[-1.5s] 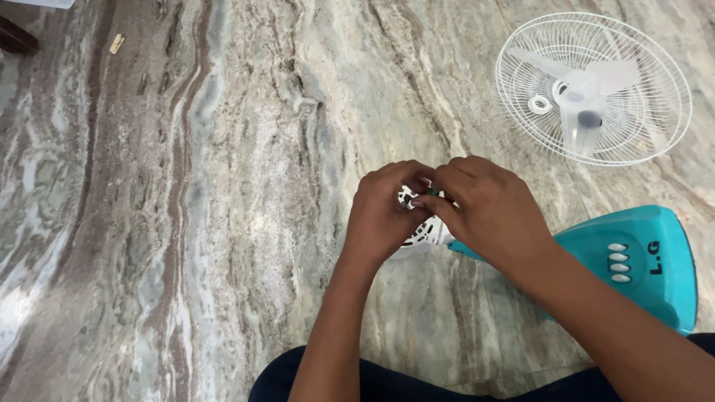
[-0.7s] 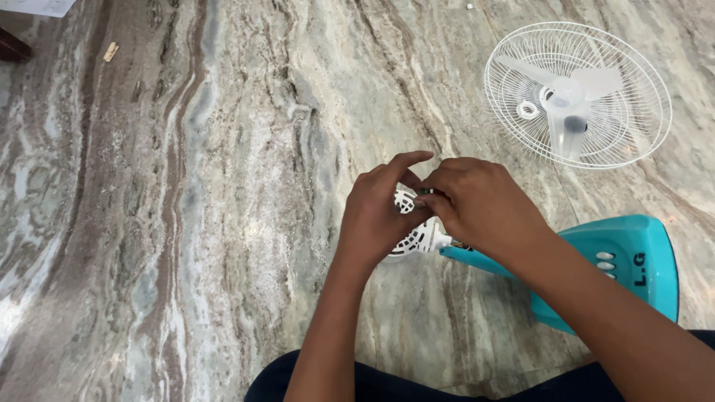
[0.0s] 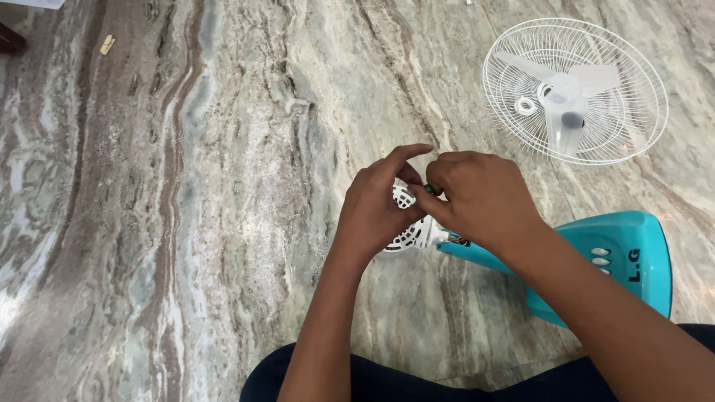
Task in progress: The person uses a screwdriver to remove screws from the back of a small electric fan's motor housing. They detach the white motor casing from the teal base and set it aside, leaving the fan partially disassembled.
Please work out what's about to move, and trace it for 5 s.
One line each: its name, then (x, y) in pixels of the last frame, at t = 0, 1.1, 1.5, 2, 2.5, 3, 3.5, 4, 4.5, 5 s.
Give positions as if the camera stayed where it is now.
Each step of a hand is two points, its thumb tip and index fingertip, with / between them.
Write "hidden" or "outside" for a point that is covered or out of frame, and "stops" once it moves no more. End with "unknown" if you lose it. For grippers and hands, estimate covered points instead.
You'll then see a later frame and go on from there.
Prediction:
green-handled screwdriver: (430, 190) (423, 199) (423, 197) (430, 205) (422, 206) (425, 199) (428, 192) (431, 201) stops
left hand: (424, 207)/(431, 146) (392, 234)/(396, 174) (395, 231)/(398, 176) (396, 229)/(399, 176) (396, 230)/(399, 177) (431, 213)/(416, 193) (429, 214)/(417, 196) (390, 268)/(380, 169) (386, 267)/(381, 186) (387, 266)/(384, 187)
right hand: (415, 193)/(439, 194) (439, 202)/(426, 195) (426, 204)/(431, 195) (419, 202)/(454, 207) (410, 180)/(458, 207) (410, 191)/(456, 203) (425, 207)/(421, 192) (434, 209)/(429, 197) stops

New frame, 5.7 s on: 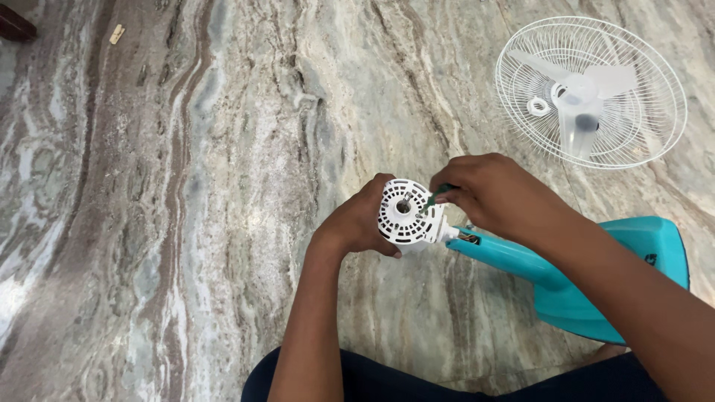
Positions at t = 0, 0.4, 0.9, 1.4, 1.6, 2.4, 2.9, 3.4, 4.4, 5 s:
green-handled screwdriver: (437, 194) (422, 198) (424, 192) (427, 188) (434, 189) (448, 196) (447, 193) hidden hidden hidden
right hand: (440, 202)/(436, 191) (424, 209)/(421, 199) (415, 204)/(423, 192) (418, 192)/(431, 183) (422, 193)/(443, 191) (448, 201)/(446, 191) (441, 201)/(448, 191) (450, 212)/(446, 211) (435, 212)/(432, 206) (431, 213)/(430, 199)

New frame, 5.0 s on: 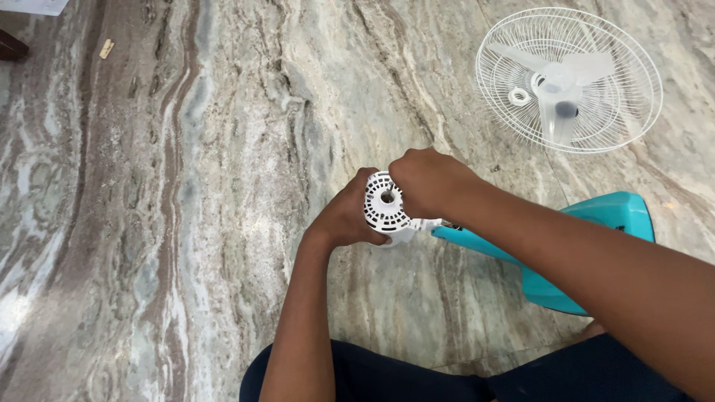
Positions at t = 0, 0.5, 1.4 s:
right hand: (414, 205)/(413, 192) (406, 202)/(407, 184) (388, 203)/(406, 181)

